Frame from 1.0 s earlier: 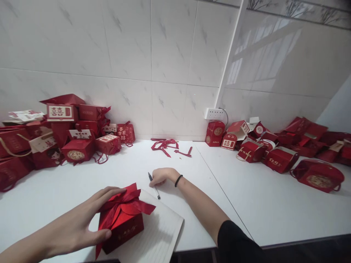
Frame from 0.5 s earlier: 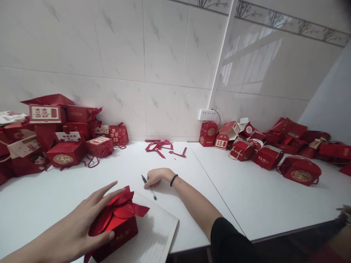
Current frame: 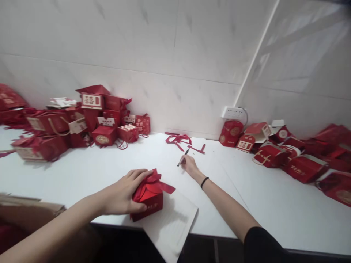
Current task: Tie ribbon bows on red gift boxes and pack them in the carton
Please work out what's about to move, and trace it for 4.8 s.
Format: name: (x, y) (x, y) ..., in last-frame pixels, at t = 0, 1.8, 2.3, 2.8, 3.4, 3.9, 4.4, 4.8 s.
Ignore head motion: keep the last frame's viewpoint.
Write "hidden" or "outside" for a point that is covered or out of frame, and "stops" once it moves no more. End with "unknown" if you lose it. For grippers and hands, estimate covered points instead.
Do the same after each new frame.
clear pen with black cap: (183, 157) hidden (183, 167) (183, 166) (188, 170) (173, 174) stops

